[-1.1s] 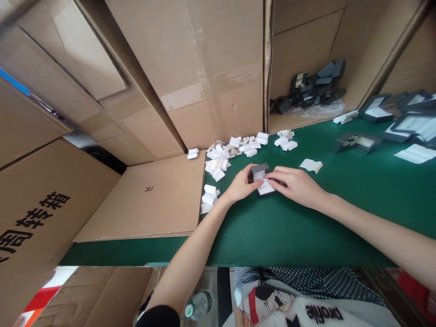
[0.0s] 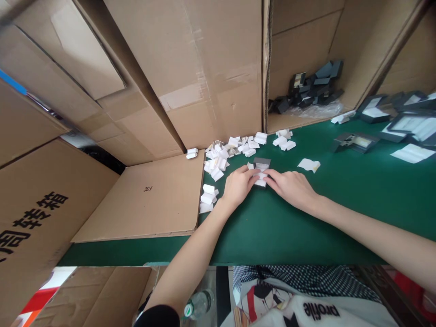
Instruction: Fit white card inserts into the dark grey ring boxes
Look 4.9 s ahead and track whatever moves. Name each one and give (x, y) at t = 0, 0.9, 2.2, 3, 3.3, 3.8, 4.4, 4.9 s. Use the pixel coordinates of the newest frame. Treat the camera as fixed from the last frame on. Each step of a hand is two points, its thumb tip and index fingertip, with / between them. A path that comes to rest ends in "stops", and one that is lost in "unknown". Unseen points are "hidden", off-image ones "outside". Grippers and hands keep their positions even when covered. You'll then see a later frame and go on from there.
dark grey ring box with white lining: (262, 173) (263, 175) (264, 176) (264, 177) (264, 177) (263, 176) (262, 182) (262, 175)
left hand: (259, 176)/(260, 172) (264, 180)/(261, 178) (268, 182)/(259, 179) (260, 179)/(260, 181) (260, 180)/(259, 179) (260, 179)/(258, 181) (261, 178)/(257, 180) (262, 173)/(259, 168)
right hand: (266, 179)/(266, 173) (265, 179)/(270, 178) (267, 180)/(270, 179) (268, 178)/(270, 178) (268, 179)/(270, 178) (267, 178)/(271, 179) (267, 180)/(271, 184) (265, 174)/(262, 177)

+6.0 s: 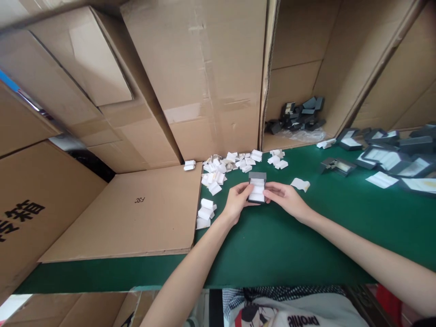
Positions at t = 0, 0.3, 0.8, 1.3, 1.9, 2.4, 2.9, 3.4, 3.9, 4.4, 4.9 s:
dark grey ring box with white lining: (257, 188) (259, 191) (265, 188) (277, 179) (351, 139) (352, 143) stops
dark grey ring box: (337, 166) (337, 166) (337, 166) (337, 166) (337, 166) (328, 170) (282, 174) (272, 180) (272, 179) stops
flat white card insert: (300, 184) (300, 184) (300, 184) (300, 184) (300, 184) (300, 184) (271, 188) (266, 196) (264, 193) (263, 191) (254, 180)
left hand: (255, 184)/(257, 186) (260, 188)/(255, 191) (261, 190)/(257, 185) (258, 189)/(249, 175) (254, 190)/(251, 179) (254, 190)/(254, 180) (248, 190)/(251, 180) (264, 201)/(263, 194) (259, 199)/(264, 187) (260, 198)/(263, 183) (246, 180)/(244, 176)
right hand: (263, 191)/(259, 189) (262, 192)/(256, 188) (266, 187)/(265, 188) (276, 178)/(274, 177) (348, 135)/(348, 130) (334, 168)/(329, 164) (283, 172)/(288, 175) (277, 179)/(287, 188) (276, 180)/(285, 188) (277, 178)/(287, 188) (273, 182)/(278, 191)

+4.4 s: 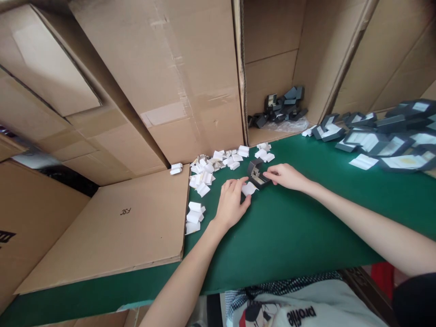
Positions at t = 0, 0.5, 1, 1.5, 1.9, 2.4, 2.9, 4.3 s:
dark grey ring box: (258, 174) (258, 173) (260, 169) (260, 169) (260, 169) (260, 169) (258, 176) (256, 189)
flat white card insert: (249, 189) (239, 179) (249, 188) (248, 194) (248, 192) (261, 170) (258, 175) (253, 191)
left hand: (248, 196)/(250, 180) (233, 179)/(230, 176) (244, 184)/(241, 178) (249, 187)/(247, 182) (248, 187)/(246, 180) (246, 189)/(247, 178) (246, 193)/(252, 182) (261, 208)/(252, 173)
right hand: (264, 174)/(274, 182) (259, 178)/(266, 187) (260, 184)/(254, 186) (256, 194)/(256, 197) (255, 197)/(254, 197) (263, 171)/(262, 171) (258, 174)/(259, 178) (257, 192)/(255, 191)

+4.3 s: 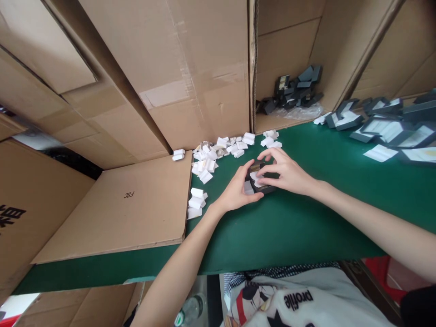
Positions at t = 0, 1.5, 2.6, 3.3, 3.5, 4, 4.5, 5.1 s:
dark grey ring box: (260, 176) (260, 179) (257, 179) (252, 178) stops
flat white card insert: (257, 178) (258, 179) (254, 177) (247, 178) stops
left hand: (264, 196)/(257, 161) (263, 197)/(260, 161) (255, 184)/(258, 165) (247, 186)/(251, 165) (249, 185)/(251, 165) (247, 186)/(252, 165) (245, 187)/(251, 165) (248, 180)/(249, 168)
right hand: (261, 180)/(259, 179) (264, 176)/(263, 180) (259, 178)/(261, 178) (256, 183)/(255, 189) (260, 183)/(257, 192) (263, 179)/(253, 188) (262, 180)/(249, 178) (262, 180)/(246, 178)

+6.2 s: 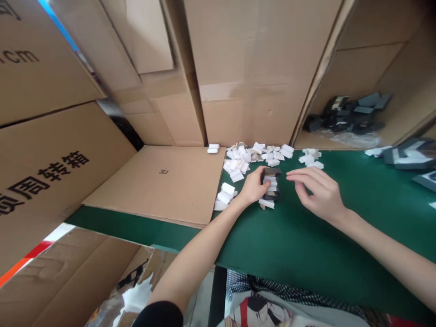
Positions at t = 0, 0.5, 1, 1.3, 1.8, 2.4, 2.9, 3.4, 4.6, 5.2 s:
dark grey ring box: (272, 183) (272, 185) (272, 186) (272, 180) (272, 180) (272, 180) (272, 180) (272, 180) (272, 180) (280, 185)
folded white ring slot insert: (226, 193) (225, 191) (262, 171) (286, 172) (279, 172) (280, 170) (276, 167) (282, 173) (286, 178) (297, 181)
right hand: (295, 185)/(284, 183) (221, 193)/(230, 193) (266, 172)/(261, 171) (293, 173)/(288, 172) (292, 171)/(288, 169) (285, 180)/(287, 178) (288, 175)/(288, 174) (284, 175)/(280, 167) (285, 181)/(284, 174) (294, 188)/(294, 178)

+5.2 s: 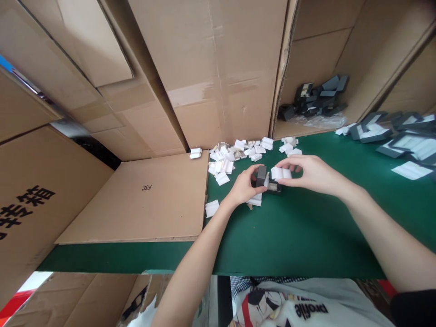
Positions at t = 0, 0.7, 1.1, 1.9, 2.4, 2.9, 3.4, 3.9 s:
folded white ring slot insert: (281, 174) (278, 182) (277, 182) (275, 183) (276, 182) (277, 181) (276, 182) (273, 181)
left hand: (267, 190)/(266, 167) (273, 193)/(268, 171) (269, 187)/(267, 170) (269, 193)/(265, 173) (270, 193)/(266, 172) (270, 192)/(266, 176) stops
right hand: (279, 181)/(277, 171) (274, 189)/(270, 182) (274, 187)/(270, 181) (271, 190)/(268, 181) (271, 190)/(267, 181) (272, 188)/(269, 180) (272, 189)/(270, 181) (275, 189)/(271, 178)

